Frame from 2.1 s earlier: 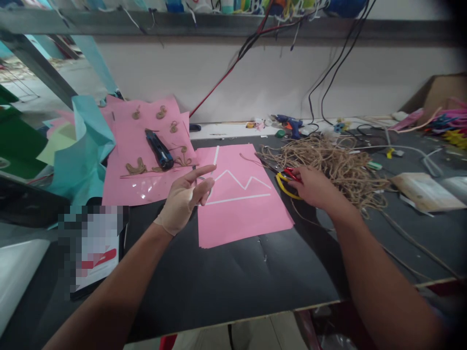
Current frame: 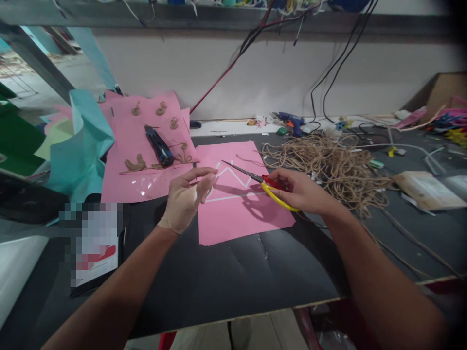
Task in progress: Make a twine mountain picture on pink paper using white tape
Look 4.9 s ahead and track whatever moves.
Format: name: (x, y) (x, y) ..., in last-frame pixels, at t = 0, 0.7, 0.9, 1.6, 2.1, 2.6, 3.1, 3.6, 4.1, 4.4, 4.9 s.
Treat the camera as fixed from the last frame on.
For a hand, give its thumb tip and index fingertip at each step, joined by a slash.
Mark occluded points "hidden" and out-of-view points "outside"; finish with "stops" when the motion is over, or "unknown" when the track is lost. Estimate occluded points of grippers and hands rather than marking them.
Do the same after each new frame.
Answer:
red and yellow handled scissors: (264, 183) (256, 195) (255, 195) (255, 195) (256, 194) (255, 194) (259, 194) (289, 176) (297, 180) stops
long white tape strip: (217, 170) (227, 175) (228, 173) (226, 175) (227, 169) (225, 169) (221, 163) (217, 159) (236, 165) (244, 175) (228, 167)
short white tape piece: hidden hidden hidden hidden hidden hidden hidden hidden (235, 194) (241, 203) (270, 181)
left hand: (214, 174)/(217, 174) (224, 183)/(227, 178) (225, 185)/(229, 178) (228, 187)/(232, 194) (233, 200)/(234, 182) (234, 201)/(234, 188) (229, 195)/(229, 181) (226, 192)/(228, 171) (236, 210)/(243, 180) (243, 219)/(253, 189) (232, 198)/(234, 181)
right hand: (265, 192)/(268, 186) (268, 205)/(259, 192) (267, 204)/(258, 193) (268, 205)/(258, 193) (267, 204)/(257, 191) (266, 204)/(257, 192) (271, 204)/(261, 192) (295, 185)/(296, 175) (246, 191)/(239, 184) (243, 199)/(242, 199) (268, 185)/(268, 187)

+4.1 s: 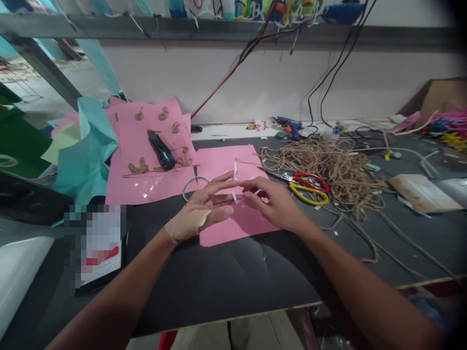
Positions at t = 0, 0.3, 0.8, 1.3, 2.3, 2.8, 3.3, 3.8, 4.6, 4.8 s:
long white tape strip: (235, 169) (243, 178) (228, 171) (216, 165) (218, 168) (224, 173) (235, 185) (226, 179) (245, 218) (239, 218)
short white tape piece: (234, 196) (239, 205) (267, 184) (258, 215) hidden hidden (258, 213) (258, 213) hidden hidden
left hand: (235, 212)/(243, 183) (242, 220)/(252, 192) (232, 200)/(234, 184) (223, 187)/(224, 177) (220, 188)/(223, 180) (232, 199)/(233, 186) (233, 201)/(234, 190) (217, 184)/(225, 178) (244, 226)/(248, 217) (242, 231)/(249, 218)
right hand: (245, 194)/(239, 187) (242, 202)/(241, 201) (266, 188)/(267, 190) (261, 213)/(261, 217) (259, 212)/(266, 205) (258, 204)/(259, 199) (272, 175)/(272, 174) (302, 192)/(308, 188) (251, 213)/(253, 215) (254, 214)/(255, 219)

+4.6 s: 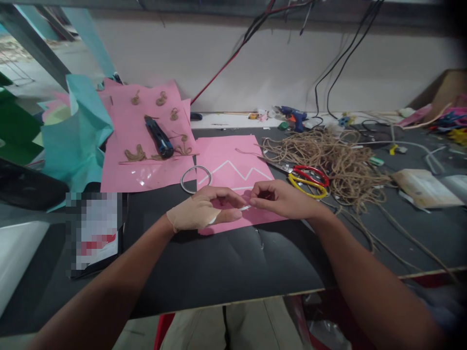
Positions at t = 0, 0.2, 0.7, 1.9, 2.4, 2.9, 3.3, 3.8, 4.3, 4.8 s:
left hand: (243, 215)/(247, 207) (241, 221)/(248, 208) (238, 222)/(245, 212) (239, 228)/(242, 214) (238, 229)/(243, 214) (238, 230)/(244, 216) (234, 226)/(238, 212) (227, 188)/(225, 179) (227, 196)/(227, 191) (228, 196)/(228, 186)
right hand: (251, 203)/(252, 206) (253, 204)/(254, 210) (258, 205)/(264, 213) (251, 210)/(256, 213) (253, 210)/(257, 211) (268, 202)/(266, 198) (265, 205)/(263, 200) (245, 204)/(231, 209) (239, 212)/(227, 216) (232, 210)/(237, 207)

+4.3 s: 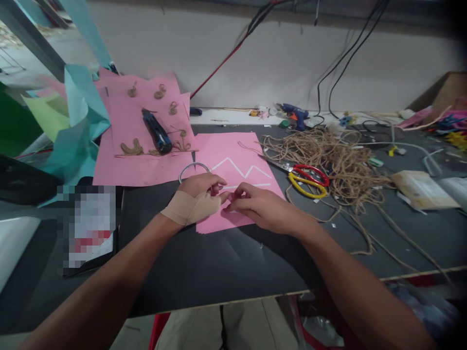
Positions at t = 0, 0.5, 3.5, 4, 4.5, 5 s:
thin white tape roll: (194, 174) (194, 174) (210, 166) (223, 160) (226, 162) (248, 152)
left hand: (226, 194)/(226, 189) (227, 193)/(227, 183) (220, 198)/(214, 192) (229, 197)/(232, 185) (229, 200)/(236, 187) (225, 193)/(229, 180)
right hand: (238, 209)/(225, 213) (231, 207)/(236, 205) unknown

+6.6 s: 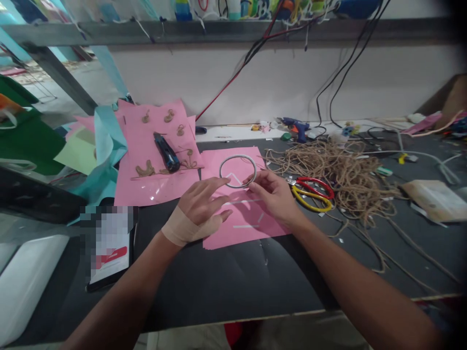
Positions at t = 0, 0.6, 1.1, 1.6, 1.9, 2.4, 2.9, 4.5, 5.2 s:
red and yellow handled scissors: (298, 186) (298, 186) (298, 186) (298, 186) (298, 186) (298, 186) (298, 186) hidden (261, 188)
thin white tape roll: (237, 172) (234, 185) (229, 189) (226, 190) (225, 191) (227, 190) (221, 185) (215, 181) (211, 188)
white tape strip: hidden hidden hidden hidden hidden hidden (236, 193) (224, 169) (223, 168)
left hand: (227, 207)/(231, 200) (230, 207)/(230, 204) (227, 207)/(233, 201) (232, 214)/(238, 202) (231, 214)/(238, 203) (231, 214)/(240, 201) (231, 214)/(237, 201) (229, 201)/(229, 183) (227, 198)/(225, 182)
right hand: (251, 184)/(250, 180) (248, 184)/(249, 174) (241, 192)/(244, 188) (237, 195)/(243, 188) (238, 196)/(243, 189) (241, 194)/(244, 186) (245, 192)/(247, 185) unknown

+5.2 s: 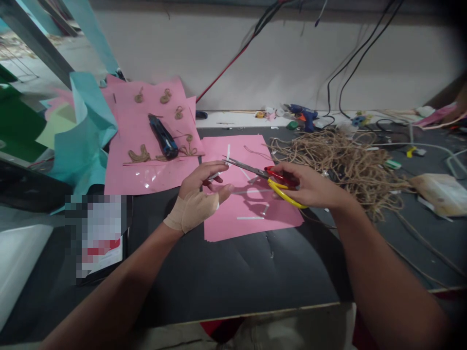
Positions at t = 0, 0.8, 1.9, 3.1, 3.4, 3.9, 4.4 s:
red and yellow handled scissors: (269, 177) (267, 177) (267, 180) (290, 180) stops
thin white tape roll: (215, 175) (211, 178) (197, 164) (206, 168) (210, 169) (208, 169) (205, 168)
white tape strip: (228, 153) (230, 163) (227, 175) (232, 186) (234, 188) (234, 210) (233, 209)
left hand: (232, 186)/(230, 169) (231, 187)/(230, 171) (226, 181)/(222, 173) (231, 192)/(231, 190) (234, 195)/(233, 192) (228, 195)/(230, 191) (229, 191)/(229, 186)
right hand: (271, 193)/(267, 178) (271, 188)/(267, 176) (275, 187)/(268, 174) (240, 183)/(237, 178) (239, 190)/(239, 190) (237, 208)/(236, 209) (237, 207)/(235, 208)

